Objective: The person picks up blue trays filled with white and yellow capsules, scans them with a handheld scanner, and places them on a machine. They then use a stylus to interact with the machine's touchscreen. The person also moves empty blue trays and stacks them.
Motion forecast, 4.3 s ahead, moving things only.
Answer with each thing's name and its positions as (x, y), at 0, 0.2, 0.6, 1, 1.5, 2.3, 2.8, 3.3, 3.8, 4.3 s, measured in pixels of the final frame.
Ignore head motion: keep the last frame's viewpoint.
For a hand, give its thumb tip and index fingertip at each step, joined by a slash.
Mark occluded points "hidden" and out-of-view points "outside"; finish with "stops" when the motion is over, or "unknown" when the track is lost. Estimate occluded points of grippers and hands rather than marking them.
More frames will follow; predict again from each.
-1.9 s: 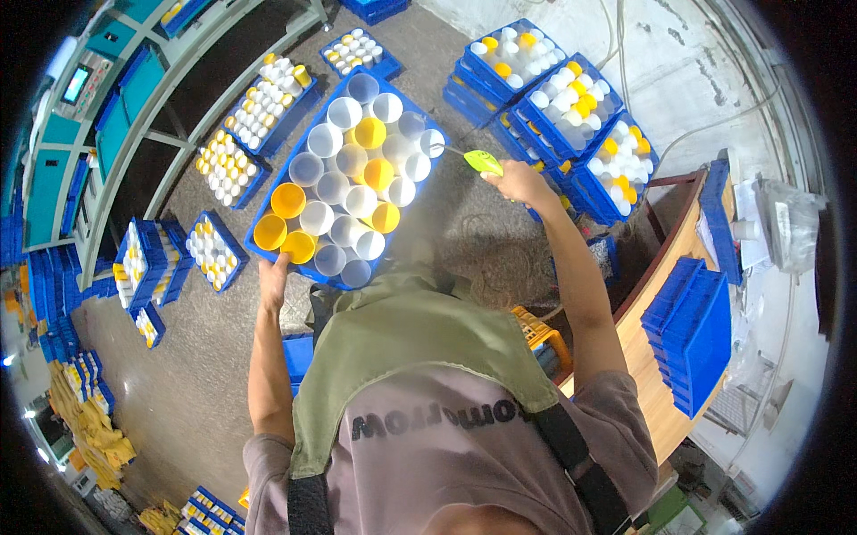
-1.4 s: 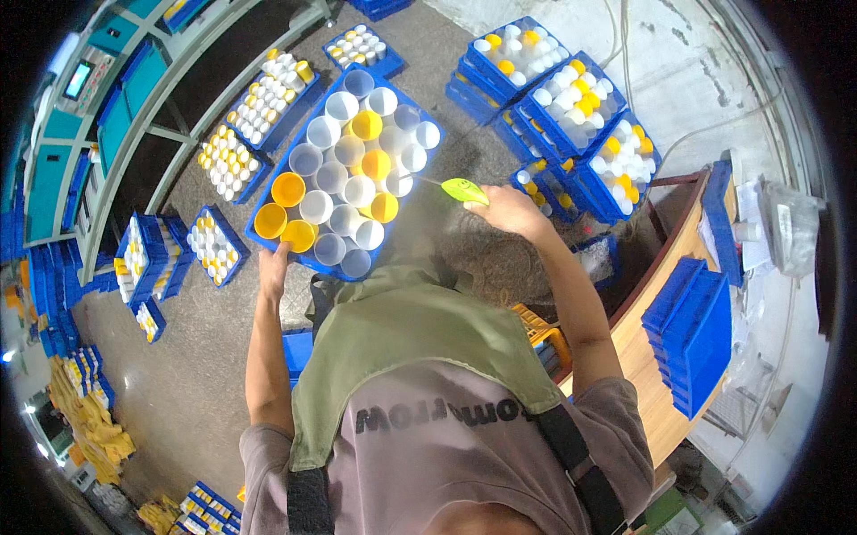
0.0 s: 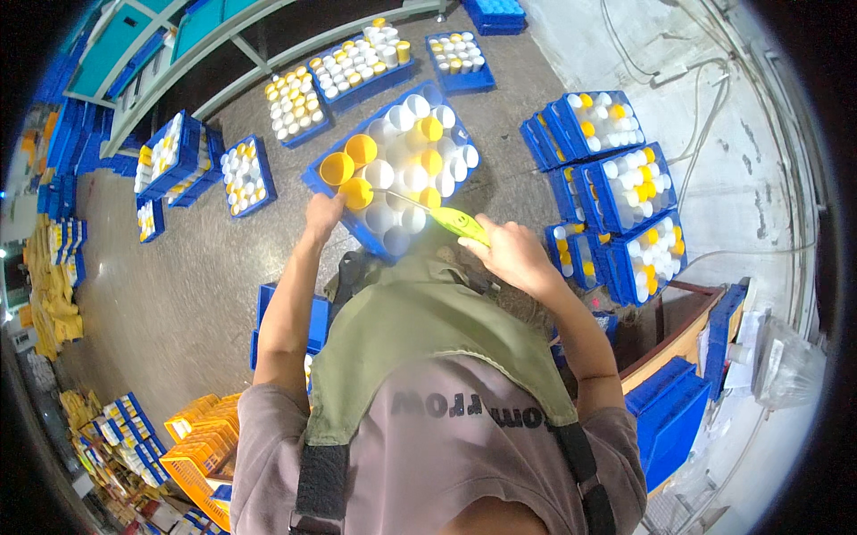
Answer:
green air blow gun: (458, 223) (480, 214) (518, 106) (470, 62) (464, 15) hidden hidden (39, 224) (141, 247) (193, 179)
blue tray of white and yellow cups: (394, 169) (391, 168) (359, 131) (265, 58) (247, 3) outside stops
left hand: (340, 194)/(333, 207) (334, 199)/(329, 211) (301, 201)/(301, 194) (248, 128)/(247, 126) (233, 28)/(239, 32) (415, 23)/(463, 140) (488, 334)/(482, 398) (644, 337)/(582, 392) (727, 348)/(675, 387) (645, 433)/(588, 446)
right hand: (467, 245)/(483, 232) (488, 232)/(506, 221) (519, 120)/(536, 120) (464, 71)/(473, 81) (451, 21)/(461, 32) unknown

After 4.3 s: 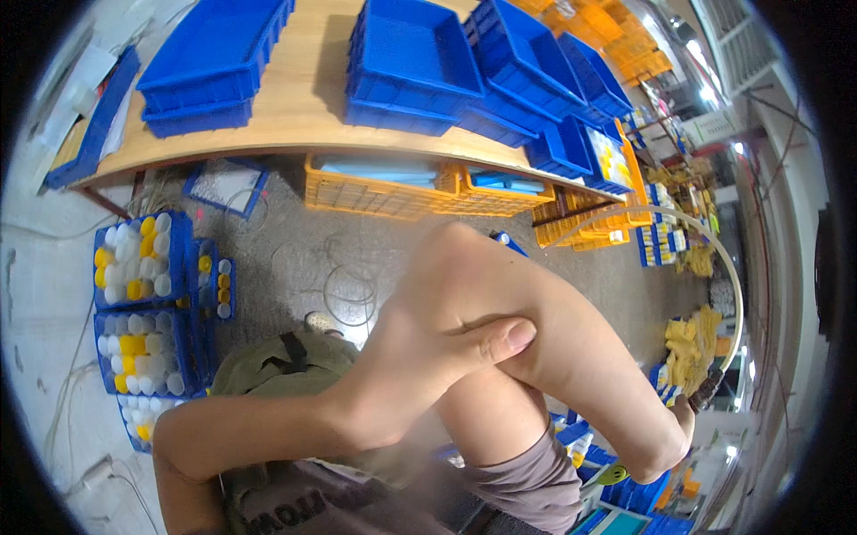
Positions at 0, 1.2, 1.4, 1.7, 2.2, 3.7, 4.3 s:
green air blow gun: (611, 475) (200, 281) (195, 354) (203, 346) (200, 365) (363, 420) (371, 356)
blue tray of white and yellow cups: (142, 353) (139, 361) (145, 376) (192, 402) (278, 424) (363, 418) (369, 417)
left hand: (528, 327)/(507, 273) (193, 373)/(198, 371) (208, 389)/(210, 391) (267, 414)/(275, 421) (362, 414)/(361, 418) (402, 408)/(410, 424) (411, 403)/(417, 406)
right hand: (511, 299)/(496, 296) (205, 297)/(209, 277) (200, 357)/(198, 335) (215, 346)/(204, 324) (211, 366)/(196, 343) (371, 411)/(345, 406) (377, 349)/(353, 344)

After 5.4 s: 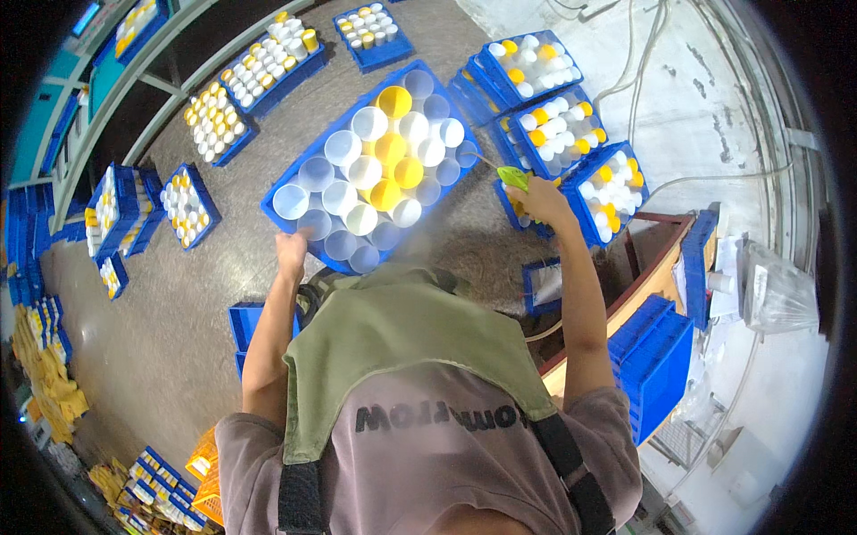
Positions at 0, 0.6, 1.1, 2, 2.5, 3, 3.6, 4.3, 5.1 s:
green air blow gun: (514, 178) (506, 169) (448, 187) (309, 91) (238, 32) (192, 19) (192, 57) (206, 79) (149, 116)
blue tray of white and yellow cups: (374, 169) (363, 165) (347, 156) (263, 114) (215, 116) (153, 145) (105, 104) (96, 75) (96, 75)
left hand: (307, 230)/(310, 228) (301, 231)/(303, 226) (295, 221)/(296, 222) (233, 171)/(237, 183) (180, 171)/(184, 175) (130, 201)/(133, 202) (96, 133)/(106, 131) (110, 57)/(101, 55) (128, 79)/(131, 73)
right hand: (506, 189)/(529, 199) (498, 182)/(522, 190) (447, 204)/(473, 201) (322, 117)/(347, 97) (256, 50)/(277, 36) (209, 26)/(228, 15) (192, 67)/(206, 64) (196, 91)/(212, 87) (141, 122)/(154, 116)

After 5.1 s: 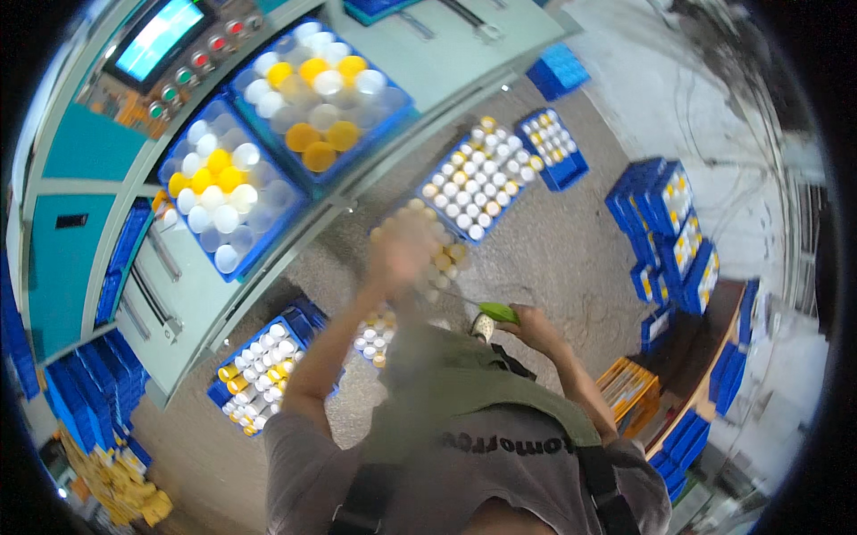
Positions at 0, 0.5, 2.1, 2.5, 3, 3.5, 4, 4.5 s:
green air blow gun: (499, 313) (557, 344) (685, 403) (693, 412) stops
left hand: (418, 244)/(414, 229) (562, 325)/(553, 322) (622, 259)/(616, 258) (646, 254)/(644, 246) (671, 330)/(670, 326) (676, 515)/(681, 517) outside outside/(542, 534)
right hand: (500, 327)/(508, 314) (557, 358)/(563, 342) (684, 394)/(681, 391) (668, 373)/(662, 373) (535, 358)/(536, 351) (528, 407)/(522, 404) (498, 403)/(494, 397) (481, 448)/(476, 442)

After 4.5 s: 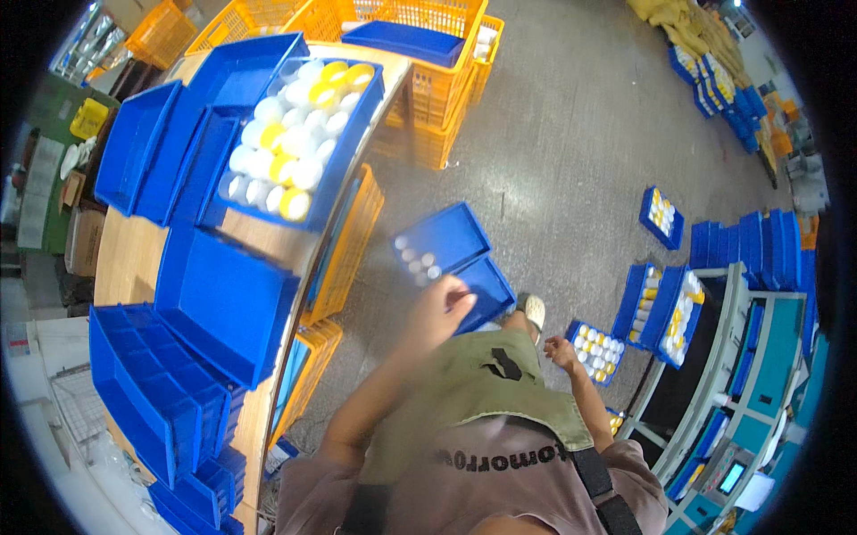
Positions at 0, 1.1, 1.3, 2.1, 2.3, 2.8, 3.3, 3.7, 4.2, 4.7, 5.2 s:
green air blow gun: (202, 475) (202, 475) (202, 475) (202, 475) (202, 475) (207, 456) (304, 506) outside outside outside outside
left hand: (477, 300)/(467, 293) (497, 331)/(483, 335) (498, 384)/(489, 384) (456, 493)/(459, 488) (419, 521)/(423, 515) (349, 524)/(351, 518) (316, 531)/(317, 522) outside outside/(406, 534) (424, 530)/(428, 525) (438, 527)/(444, 518)
right hand: (546, 347)/(546, 344) (519, 206)/(518, 208) (520, 237)/(519, 236) (274, 509)/(266, 510) (229, 486)/(222, 479) (215, 447)/(216, 441) (314, 510)/(309, 502) outside/(297, 531) outside outside outside

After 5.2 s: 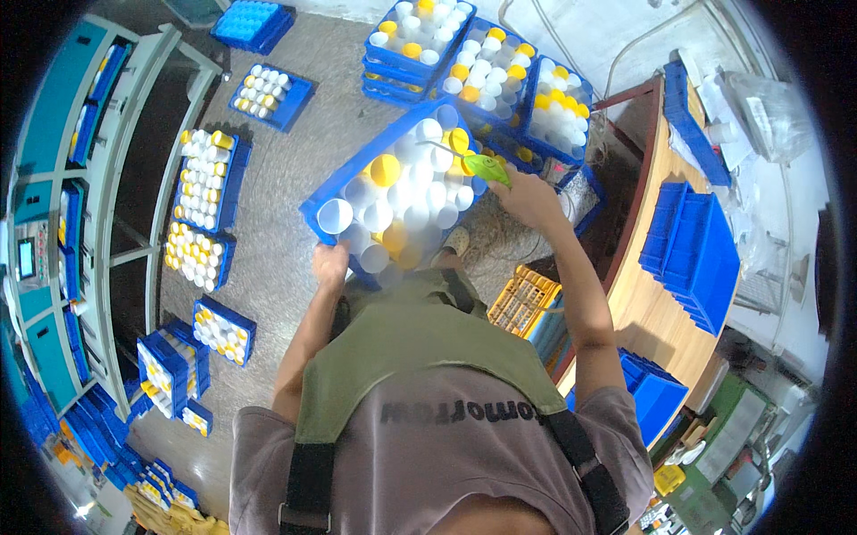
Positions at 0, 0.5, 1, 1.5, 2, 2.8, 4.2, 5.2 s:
green air blow gun: (486, 169) (418, 206) (415, 248) (448, 230) (501, 179) (464, 231) (453, 194) (614, 262)
blue tray of white and yellow cups: (398, 193) (381, 194) (375, 193) (372, 192) (376, 188) (360, 189) (370, 187) (365, 217)
left hand: (344, 243)/(337, 248) (342, 233)/(330, 235) (338, 228)/(330, 230) (329, 236)/(328, 240) (324, 240)/(323, 240) (316, 244)/(317, 245) (326, 237)/(324, 243) (344, 276)/(342, 274)
right hand: (491, 183)/(505, 170) (434, 217)/(445, 196) (432, 254)/(443, 236) (460, 243)/(474, 232) (507, 189)/(520, 186) (473, 239)/(484, 232) (464, 207)/(479, 192) (600, 273)/(606, 272)

